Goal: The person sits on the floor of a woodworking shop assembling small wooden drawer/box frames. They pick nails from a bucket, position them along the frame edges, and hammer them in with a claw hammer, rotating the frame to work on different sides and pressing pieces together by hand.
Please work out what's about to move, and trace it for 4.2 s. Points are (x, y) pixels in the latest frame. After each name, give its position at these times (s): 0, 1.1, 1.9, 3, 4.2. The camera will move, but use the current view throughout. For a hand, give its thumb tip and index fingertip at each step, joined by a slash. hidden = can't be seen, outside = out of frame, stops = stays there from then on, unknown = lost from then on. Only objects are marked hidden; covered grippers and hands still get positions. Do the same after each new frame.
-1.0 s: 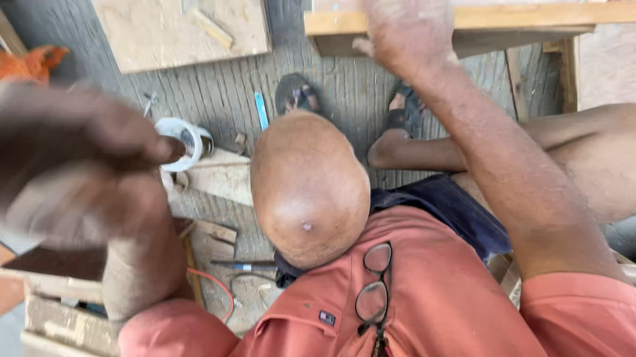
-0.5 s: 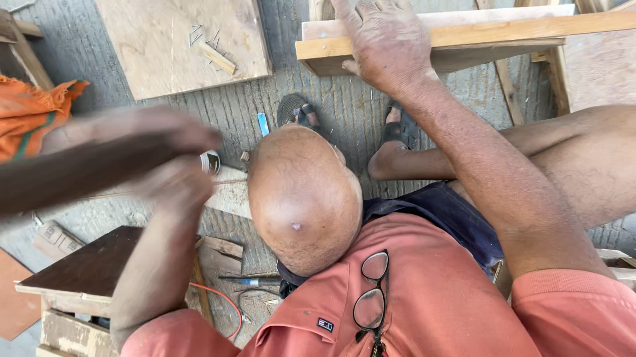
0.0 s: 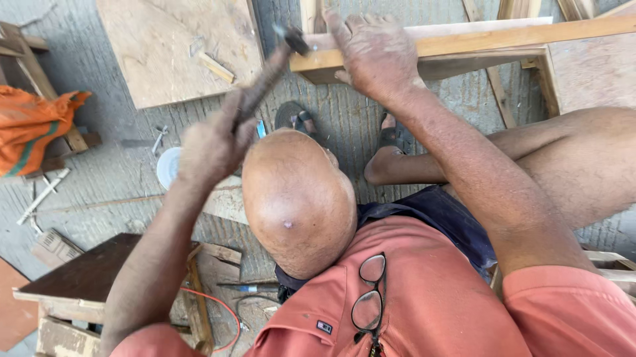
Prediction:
claw hammer with dark handle: (264, 81) (276, 157) hidden hidden hidden
left hand: (249, 123)/(226, 86) (209, 53)/(209, 58) (198, 54)/(195, 55) (216, 66)/(200, 68) (320, 112)/(316, 94)
right hand: (338, 78)/(334, 11) (416, 53)/(416, 24) (425, 59)/(430, 26) (441, 73)/(448, 47) (331, 121)/(333, 115)

